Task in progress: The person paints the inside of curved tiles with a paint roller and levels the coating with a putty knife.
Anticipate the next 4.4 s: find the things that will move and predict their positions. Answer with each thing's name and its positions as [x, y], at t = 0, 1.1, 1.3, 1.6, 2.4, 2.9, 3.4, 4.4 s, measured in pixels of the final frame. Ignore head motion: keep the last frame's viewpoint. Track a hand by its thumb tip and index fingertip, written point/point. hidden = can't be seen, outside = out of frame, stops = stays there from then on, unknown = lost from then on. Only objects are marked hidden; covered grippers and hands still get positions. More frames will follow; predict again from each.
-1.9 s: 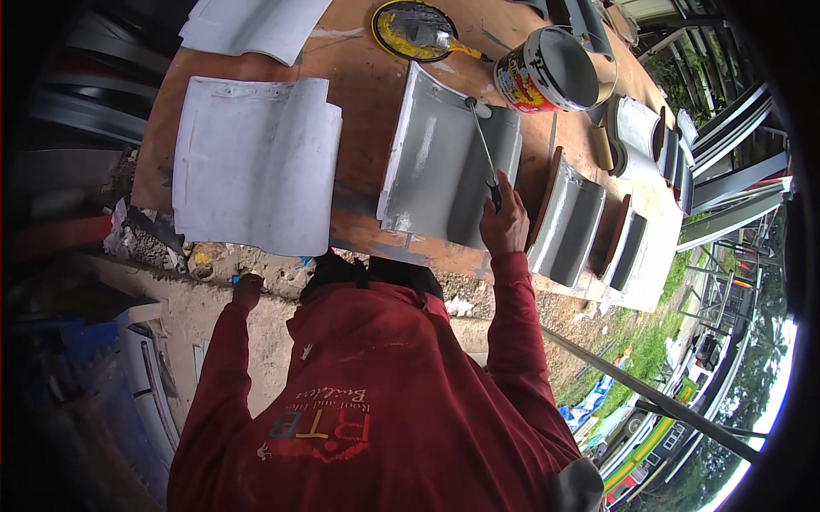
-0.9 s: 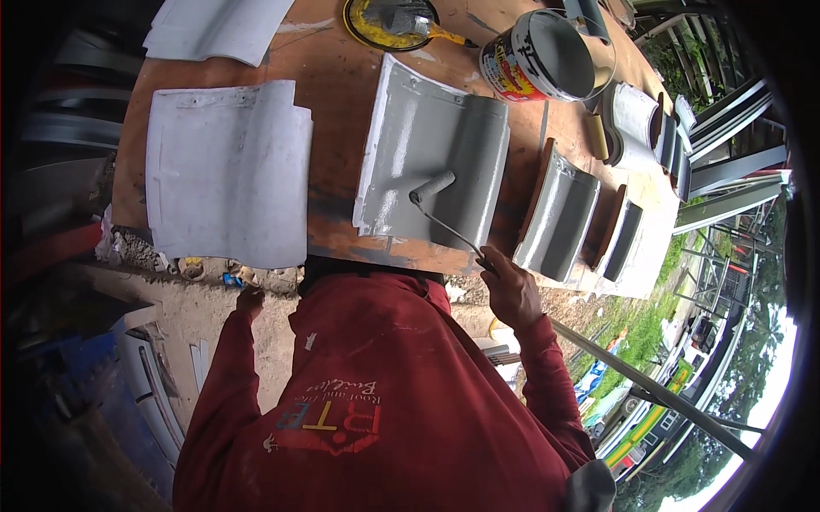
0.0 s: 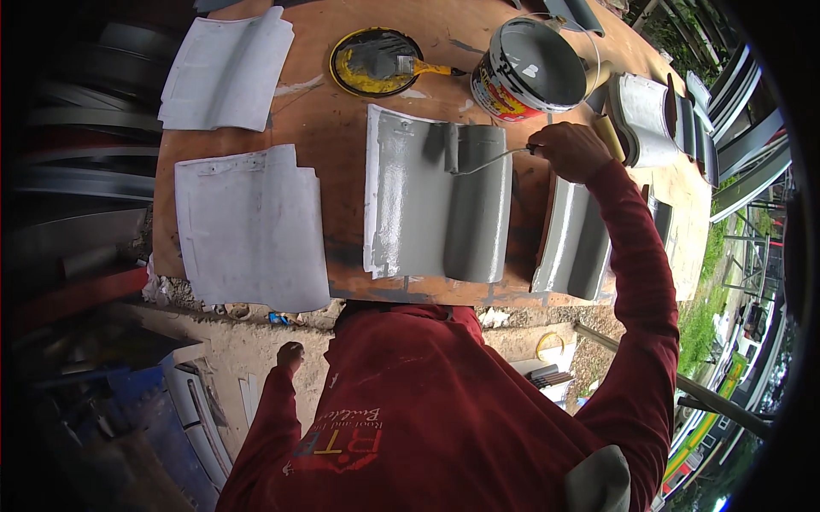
small paint roller: [487, 164] [445, 152] [437, 152] [506, 162] [468, 183] [417, 240] [418, 249] [422, 256]
left hand: [304, 355]/[304, 348] [308, 334]/[309, 329] [312, 334]/[314, 329] [312, 340]/[313, 331] [316, 340]/[317, 339] [301, 345]/[301, 344] [318, 353]/[320, 351] [313, 344]/[313, 343]
right hand: [539, 154]/[532, 148] [502, 143]/[494, 133] [492, 143]/[484, 134] [554, 157]/[550, 151] [476, 234]/[471, 218] [478, 236]/[465, 230] [473, 247]/[464, 240] [478, 255]/[464, 247]

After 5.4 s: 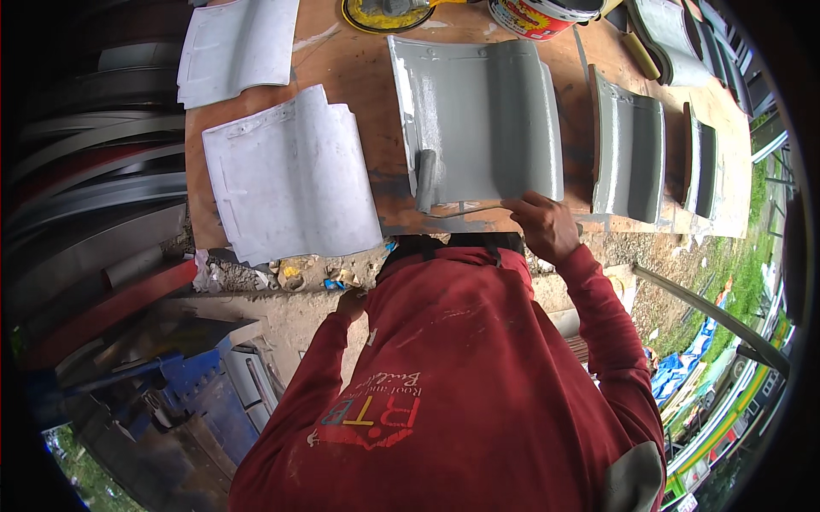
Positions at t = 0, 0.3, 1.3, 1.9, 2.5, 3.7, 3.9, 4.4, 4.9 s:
small paint roller: [471, 211] [522, 206] [472, 134] [454, 113] [489, 114] [472, 88] [459, 87] [458, 83] [451, 72]
left hand: [369, 295]/[368, 295] [370, 307]/[367, 303] [376, 300]/[373, 297] [364, 295]/[365, 290] [368, 292]/[367, 291] [377, 289]/[379, 281] [379, 291]/[381, 285] [378, 283]/[381, 283] [382, 284]/[382, 282]
right hand: [520, 215]/[513, 204] [525, 244]/[509, 239] [471, 192]/[477, 172] [452, 165]/[460, 146] [541, 127]/[531, 115] [524, 79]/[508, 75] [519, 81]/[500, 76] [514, 76]/[492, 70] [510, 64]/[488, 59]

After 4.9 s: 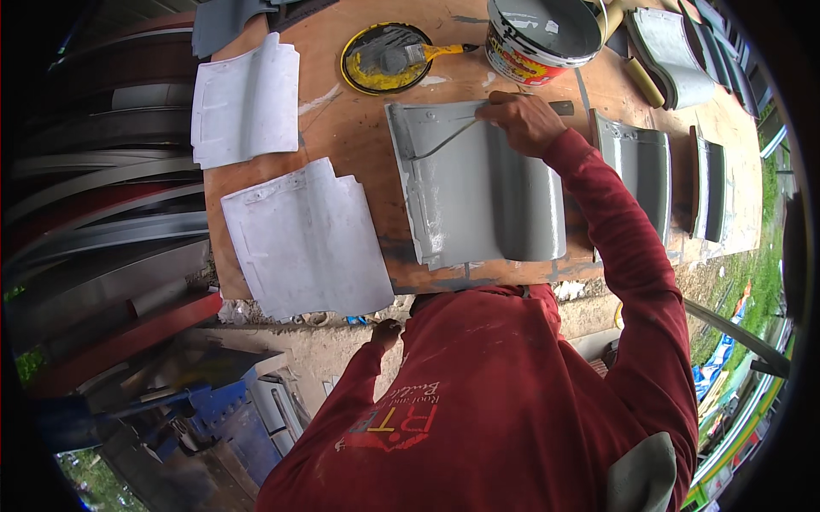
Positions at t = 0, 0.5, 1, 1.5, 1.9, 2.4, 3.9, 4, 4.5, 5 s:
small paint roller: [451, 137] [460, 166] [466, 184] [489, 209] [468, 223] [522, 234] [626, 71] [606, 46] [581, 40] [608, 44]
left hand: [402, 327]/[402, 325] [399, 323]/[401, 323] [397, 327]/[397, 328] [395, 341]/[391, 337] [373, 338]/[375, 334] [374, 343]/[373, 342] [305, 301]/[318, 297] [306, 306]/[317, 309] [351, 248]/[310, 241] [364, 268]/[332, 248]
right hand: [508, 123]/[486, 120] [518, 164]/[498, 155] [520, 177]/[502, 169] [536, 200]/[520, 194] [526, 215]/[512, 208] [560, 232]/[550, 230] [639, 151]/[634, 114] [631, 110]/[619, 78] [625, 83]/[607, 52] [641, 80]/[627, 53]

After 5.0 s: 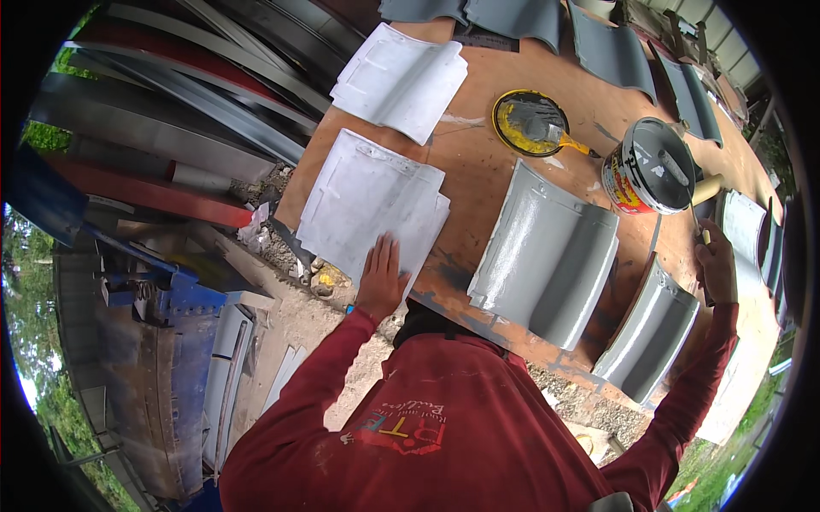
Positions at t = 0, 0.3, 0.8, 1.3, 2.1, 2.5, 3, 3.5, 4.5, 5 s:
small paint roller: [693, 207] [685, 199] [684, 197] [676, 197] [706, 191] [709, 191] [656, 207] [531, 158] [385, 202] [378, 223]
curved white roof tile: [373, 209] [373, 209] [373, 209] [373, 209] [373, 209] [373, 209] [389, 216] [367, 203] [354, 201] [354, 201]
left hand: [412, 270]/[398, 237] [416, 241]/[393, 198] [376, 203]/[368, 176] [409, 215]/[400, 181] [407, 269]/[382, 238] [378, 212]/[370, 190] [355, 155]/[349, 161] [323, 147]/[328, 152] [295, 192]/[304, 195] [294, 192]/[303, 196]
right hand: [702, 247]/[703, 221] [696, 242]/[696, 219] [707, 232]/[699, 210] [695, 227]/[691, 207] [705, 261]/[711, 229] [678, 250]/[694, 225] [658, 232]/[653, 224] [524, 242]/[521, 220] [408, 211]/[410, 210] [396, 238]/[399, 235]

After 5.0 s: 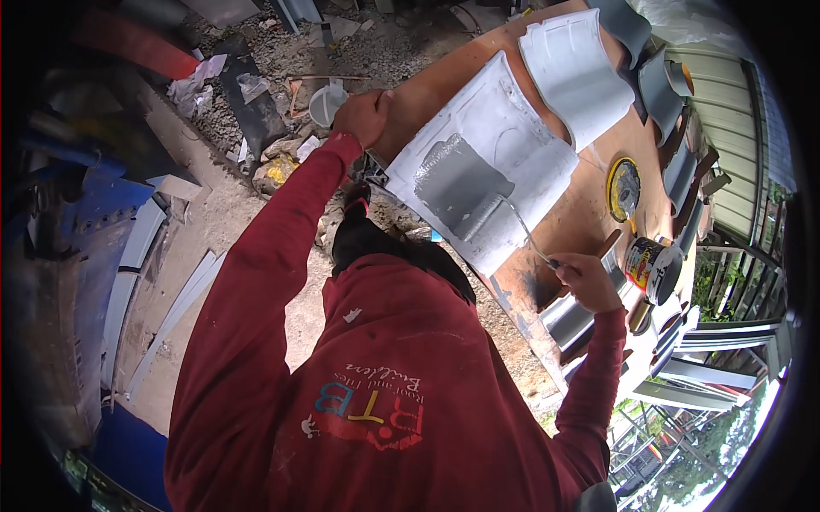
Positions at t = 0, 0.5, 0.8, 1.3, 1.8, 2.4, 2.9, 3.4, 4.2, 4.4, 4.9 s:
small paint roller: [521, 223] [505, 226] [496, 178] [524, 151] [531, 143] [521, 118] [588, 162] [523, 139] [555, 171] [524, 123] [520, 128]
right hand: [554, 264]/[547, 254] [543, 276]/[537, 265] [524, 231]/[519, 221] [562, 197]/[555, 191] [572, 193]/[564, 189] [564, 169]/[554, 164] [624, 218]/[620, 202] [575, 177]/[577, 170] [596, 189]/[596, 184] [571, 155]/[572, 149] [571, 159]/[572, 152]

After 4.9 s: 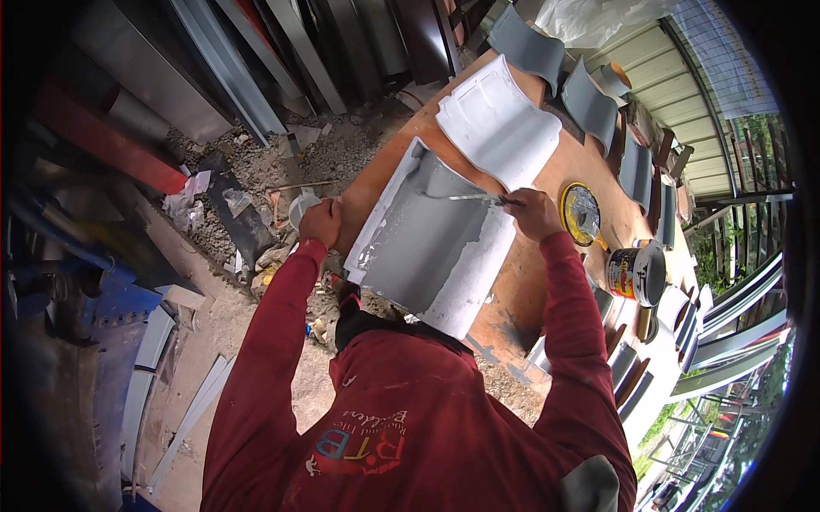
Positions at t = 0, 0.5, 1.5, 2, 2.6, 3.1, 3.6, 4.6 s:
small paint roller: [456, 197] [463, 204] [380, 234] [399, 225] [434, 206] [441, 213] [474, 278] [431, 270]
right hand: [509, 208]/[509, 202] [513, 216]/[514, 210] [377, 276]/[378, 274] [390, 266]/[390, 268] [489, 225]/[490, 224] [489, 226]/[492, 221] [521, 282]/[528, 283] [476, 288]/[483, 288]

